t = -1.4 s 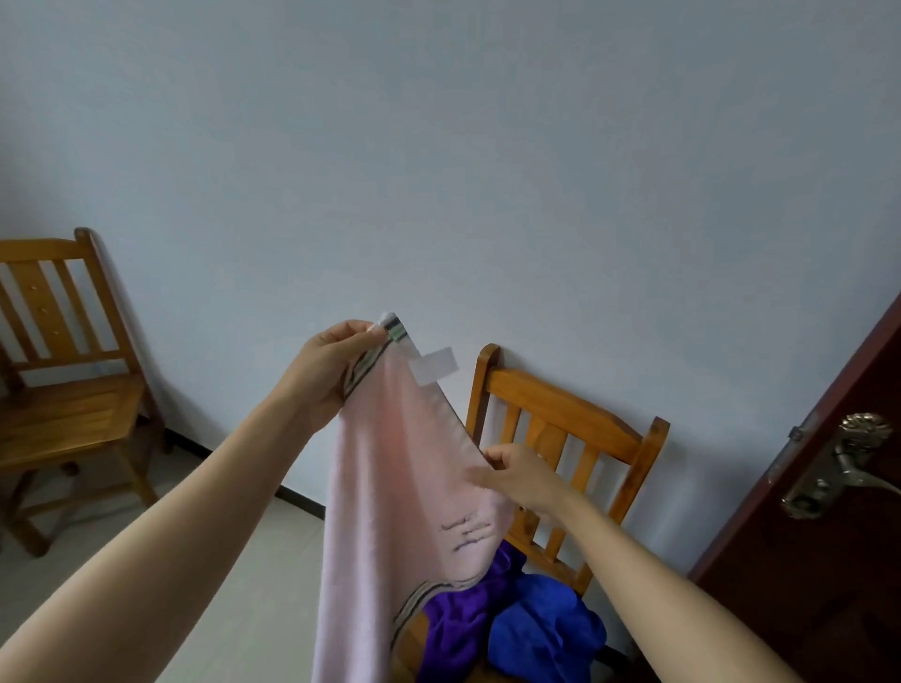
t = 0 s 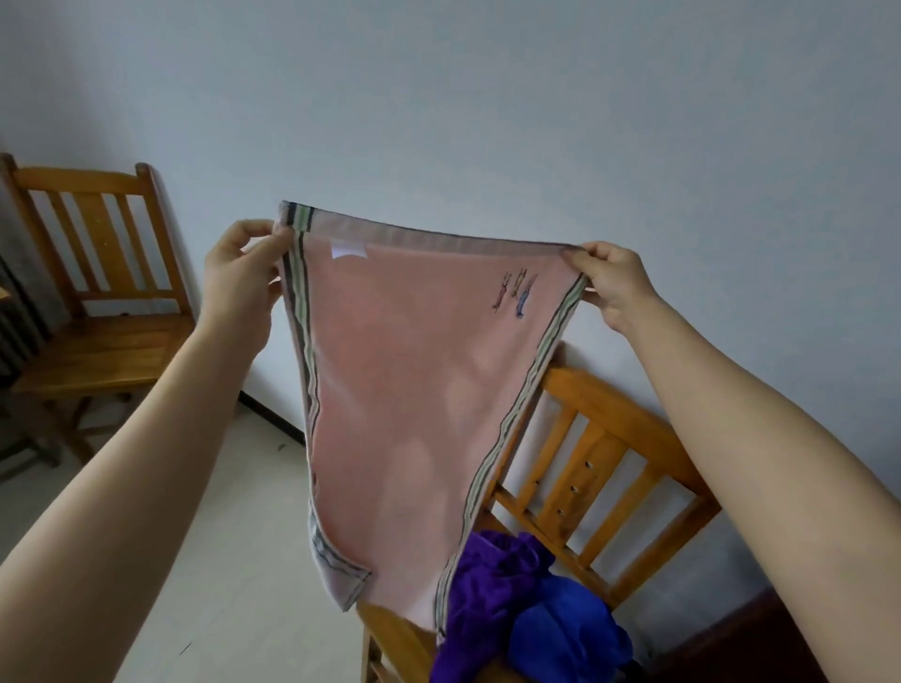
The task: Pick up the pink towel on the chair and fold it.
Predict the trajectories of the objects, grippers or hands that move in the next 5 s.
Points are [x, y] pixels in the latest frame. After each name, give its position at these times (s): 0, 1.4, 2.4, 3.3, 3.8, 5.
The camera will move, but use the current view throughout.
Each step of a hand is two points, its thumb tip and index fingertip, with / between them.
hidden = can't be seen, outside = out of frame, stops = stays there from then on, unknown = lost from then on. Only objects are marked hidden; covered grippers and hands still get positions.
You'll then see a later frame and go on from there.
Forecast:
pink towel with striped edges: [411, 394] outside [494, 649] [493, 661] [497, 667] [522, 677]
left hand: [291, 232]/[288, 237] outside outside/[402, 682] outside outside outside
right hand: [561, 254]/[568, 258] [662, 609]/[669, 610] [514, 544]/[507, 534] [490, 541]/[493, 530] [580, 625]/[579, 613] [612, 644]/[615, 640]

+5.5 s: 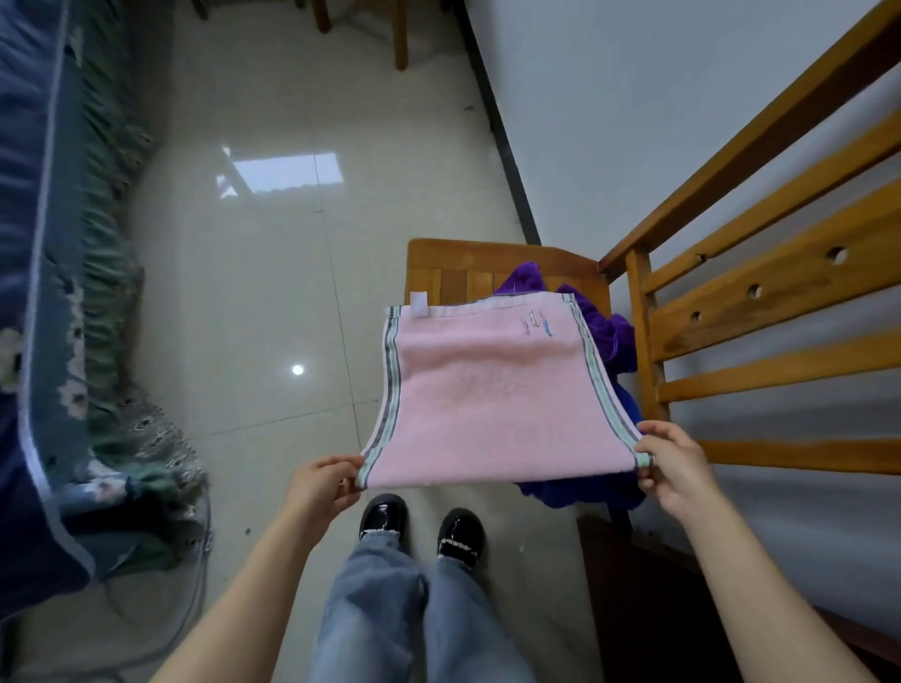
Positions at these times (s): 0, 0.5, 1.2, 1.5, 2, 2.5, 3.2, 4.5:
pink towel with striped edges: [496, 394] [491, 350] [481, 325] [479, 331] [486, 342] [480, 341] [486, 341] [454, 324]
left hand: [353, 478]/[365, 464] [358, 407]/[367, 398] [370, 307]/[379, 307] [378, 304]/[385, 307] [452, 349]/[436, 336] [451, 355]/[437, 325] [437, 421]/[433, 378] [394, 323]/[410, 328]
right hand: [634, 444]/[631, 428] [619, 372]/[612, 358] [602, 276]/[594, 279] [585, 277]/[583, 288] [501, 335]/[516, 330] [501, 327]/[505, 309] [580, 346]/[581, 347] [446, 353]/[451, 334]

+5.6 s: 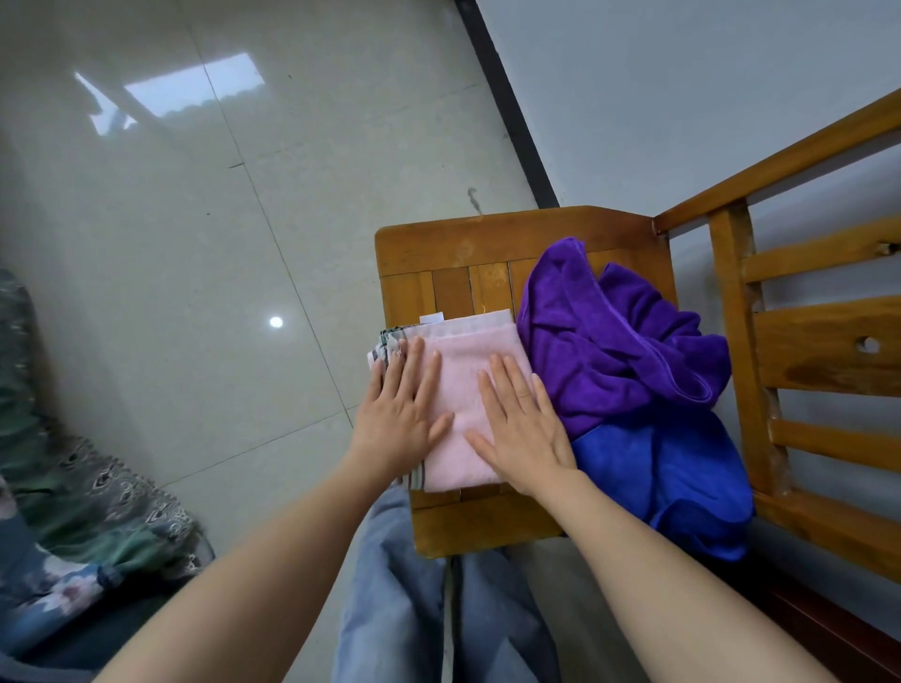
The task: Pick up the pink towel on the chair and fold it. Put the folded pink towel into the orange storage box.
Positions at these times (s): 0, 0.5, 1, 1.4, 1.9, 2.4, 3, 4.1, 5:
pink towel with striped edges: [458, 401] [459, 398] [459, 391] [459, 392] [516, 463] hidden hidden hidden hidden
left hand: [449, 402]/[424, 350] [446, 399]/[424, 345] [432, 477]/[445, 432] [433, 474]/[445, 440] [428, 537]/[452, 478] unknown
right hand: [471, 424]/[493, 366] [470, 421]/[489, 368] [500, 450]/[486, 429] [503, 452]/[487, 432] [595, 448]/[566, 433] unknown

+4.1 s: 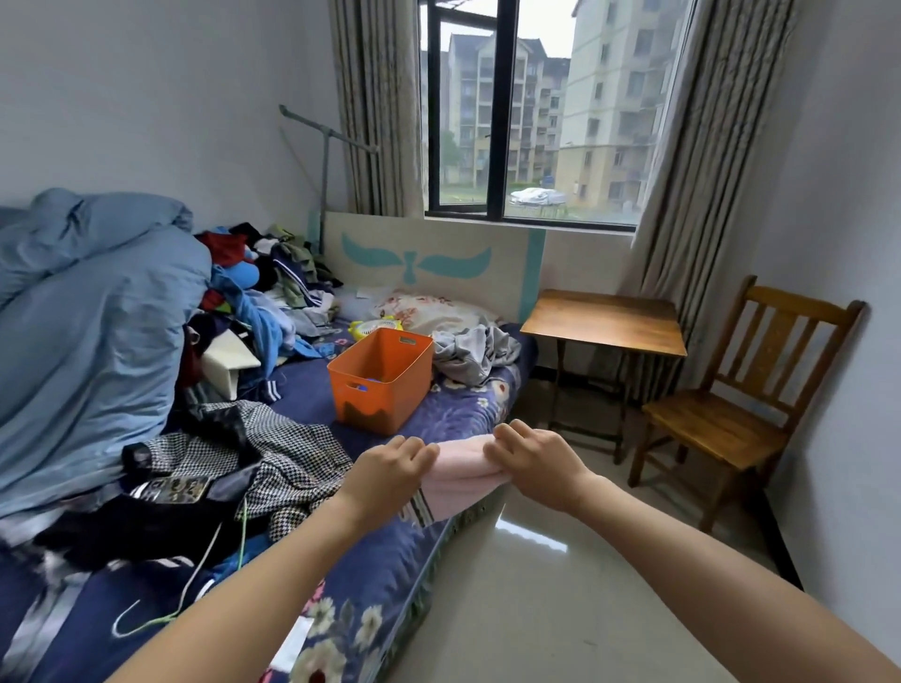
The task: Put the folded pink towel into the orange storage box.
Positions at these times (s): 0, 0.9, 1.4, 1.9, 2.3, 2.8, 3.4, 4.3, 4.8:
pink towel with striped edges: [453, 479] [454, 366] [473, 355] [465, 331] [419, 315] [405, 332] [382, 339] [400, 376] [407, 366]
left hand: [410, 472]/[427, 453] [425, 381]/[436, 351] [451, 369]/[461, 344] [450, 338]/[451, 319] [405, 331]/[406, 308] [389, 331]/[390, 328] [376, 350]/[375, 344] [408, 376]/[399, 380] [403, 366]/[393, 361]
right hand: [513, 453]/[502, 451] [484, 365]/[476, 348] [500, 355]/[492, 340] [482, 332]/[474, 318] [437, 315]/[428, 303] [425, 328]/[414, 323] [400, 334]/[400, 336] [417, 372]/[408, 376] [406, 335]/[400, 338]

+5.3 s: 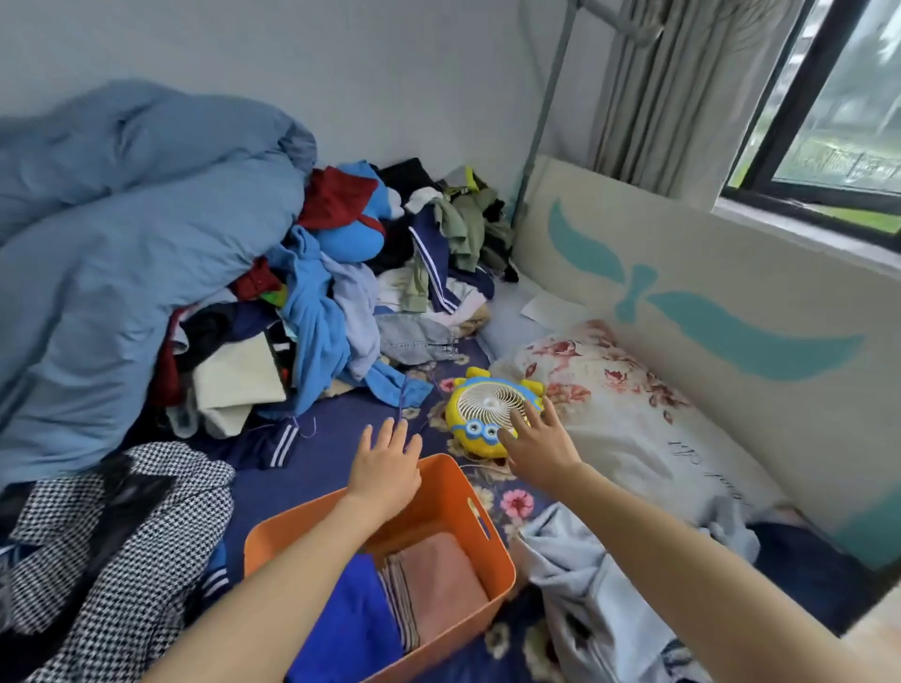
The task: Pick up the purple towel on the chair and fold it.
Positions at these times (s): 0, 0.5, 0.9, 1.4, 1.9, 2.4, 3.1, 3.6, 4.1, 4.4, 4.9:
left hand: [416, 454]/[417, 418] [402, 472]/[385, 430] outside unknown
right hand: [521, 476]/[516, 442] [520, 444]/[507, 402] [445, 665]/[410, 622] unknown

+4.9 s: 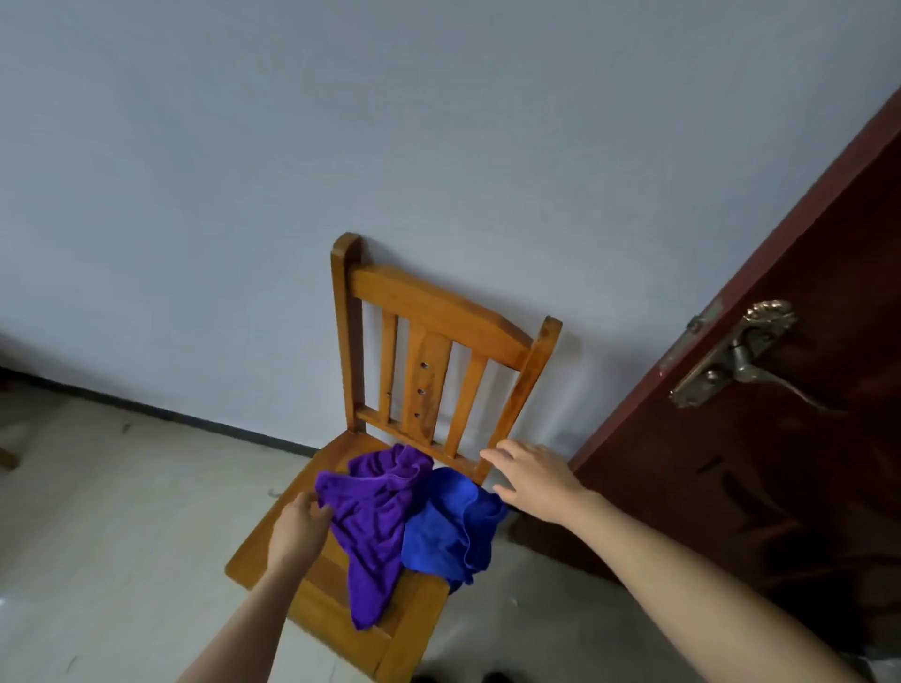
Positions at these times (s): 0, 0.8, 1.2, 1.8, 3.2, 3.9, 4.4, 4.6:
purple towel: [372, 515] [372, 515] [372, 515] [368, 521] [264, 463] [218, 412] [163, 411] [127, 398]
left hand: [332, 501]/[317, 493] [345, 594]/[327, 609] [351, 588]/[340, 597] [362, 584]/[341, 592] [144, 584]/[136, 575] outside outside outside
right hand: [489, 477]/[478, 444] [412, 492]/[387, 478] [367, 498]/[352, 484] [349, 503]/[336, 479] [303, 357]/[301, 357] [223, 210]/[218, 226] [205, 157]/[224, 189] [189, 141]/[202, 175]

